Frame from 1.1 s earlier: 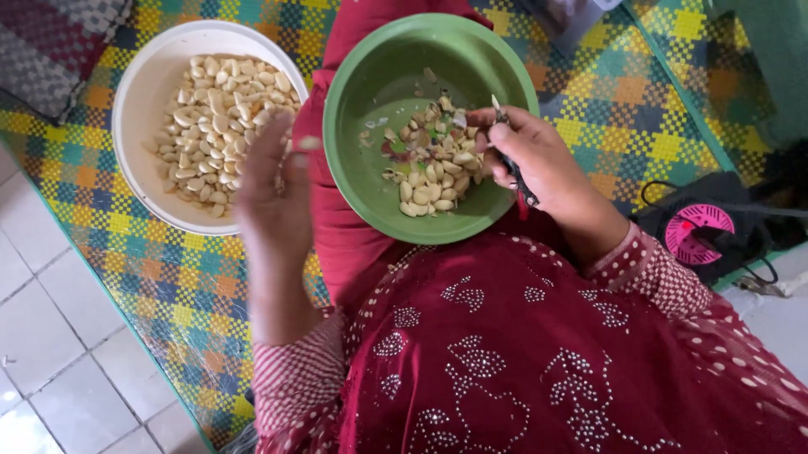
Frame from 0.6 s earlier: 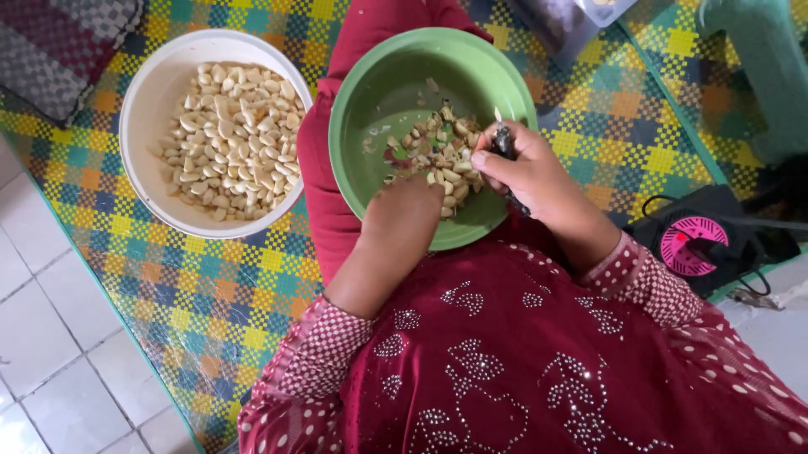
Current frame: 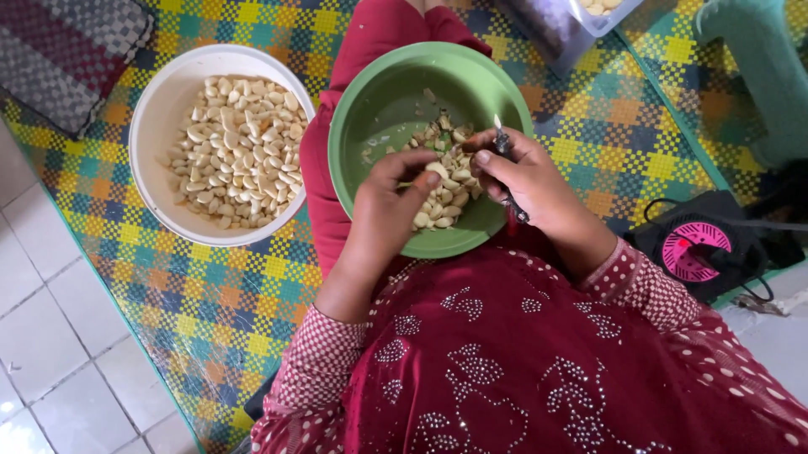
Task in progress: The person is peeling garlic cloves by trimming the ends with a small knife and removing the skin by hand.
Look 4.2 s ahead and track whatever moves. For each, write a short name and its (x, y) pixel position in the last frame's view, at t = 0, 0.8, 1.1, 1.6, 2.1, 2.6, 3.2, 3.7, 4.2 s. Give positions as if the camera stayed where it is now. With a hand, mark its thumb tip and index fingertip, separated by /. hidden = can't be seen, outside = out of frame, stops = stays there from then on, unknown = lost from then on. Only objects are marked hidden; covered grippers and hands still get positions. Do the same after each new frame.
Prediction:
small black-handled knife: (508, 169) (478, 156) (469, 161) (455, 177) (453, 179) (455, 179) (453, 179) (455, 180) (464, 162)
left hand: (435, 176)/(431, 155) (429, 172)/(441, 157) (419, 170)/(428, 156) (423, 173)/(419, 158) (423, 178)/(421, 162) (423, 179)/(422, 164) (426, 179)/(423, 165) (426, 179)/(426, 167) (408, 177)/(413, 171)
right hand: (478, 156)/(473, 144) (451, 168)/(452, 145) (481, 165)/(453, 124) (458, 187)/(440, 156) (457, 188)/(440, 159) (460, 191)/(440, 162) (458, 190)/(441, 162) (458, 187)/(442, 173) (466, 164)/(448, 152)

